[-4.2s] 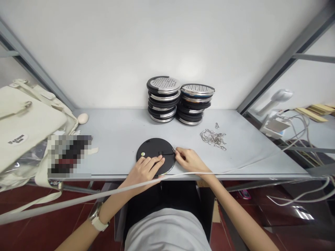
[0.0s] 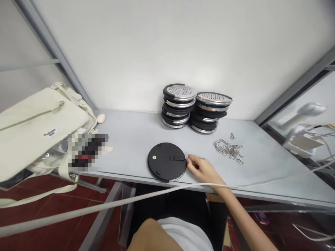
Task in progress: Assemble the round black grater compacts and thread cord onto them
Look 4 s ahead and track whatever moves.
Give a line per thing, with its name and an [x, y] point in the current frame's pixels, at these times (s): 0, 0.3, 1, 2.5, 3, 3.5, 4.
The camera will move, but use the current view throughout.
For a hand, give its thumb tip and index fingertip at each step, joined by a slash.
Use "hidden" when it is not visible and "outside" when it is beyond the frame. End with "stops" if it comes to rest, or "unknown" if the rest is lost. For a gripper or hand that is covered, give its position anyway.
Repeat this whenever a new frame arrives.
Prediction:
right hand: [187, 161]/[193, 168] [187, 160]/[191, 166] [187, 156]/[189, 163] [187, 157]/[189, 162] stops

